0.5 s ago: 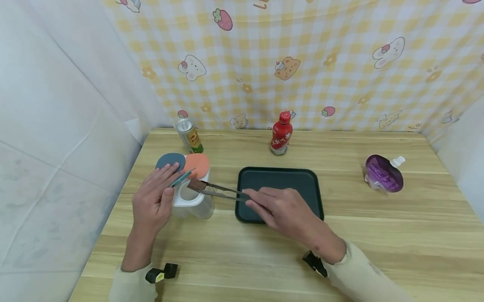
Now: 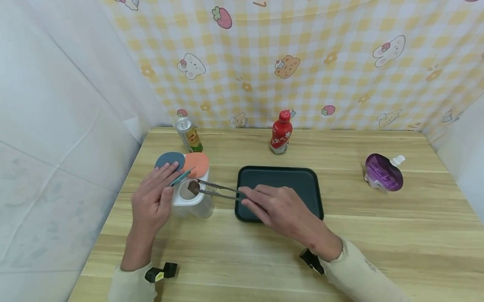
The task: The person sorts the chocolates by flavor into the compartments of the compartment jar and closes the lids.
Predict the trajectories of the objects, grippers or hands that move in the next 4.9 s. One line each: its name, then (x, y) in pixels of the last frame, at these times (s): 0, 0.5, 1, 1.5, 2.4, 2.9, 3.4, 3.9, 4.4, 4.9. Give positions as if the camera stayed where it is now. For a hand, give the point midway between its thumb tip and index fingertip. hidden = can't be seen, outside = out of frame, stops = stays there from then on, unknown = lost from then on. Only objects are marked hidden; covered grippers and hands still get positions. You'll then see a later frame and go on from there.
metal tongs: (231, 194) (231, 193) (264, 192) (307, 196) (323, 192) stops
right hand: (238, 199) (238, 198) (272, 196) (315, 200) (331, 196) (332, 195) (329, 195) (317, 185) (236, 172) (195, 169)

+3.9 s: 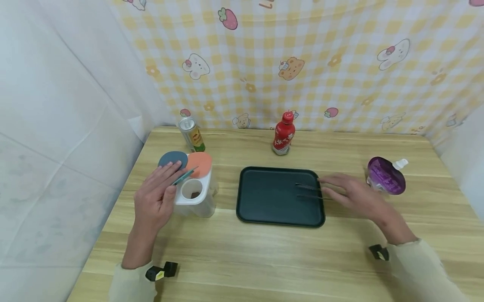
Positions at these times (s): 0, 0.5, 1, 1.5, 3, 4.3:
teal jar lid: (184, 177) (184, 177) (184, 177) (185, 177) (190, 190) (191, 192)
right hand: (319, 187) (238, 172) (198, 168) (195, 171) (196, 181) (195, 181)

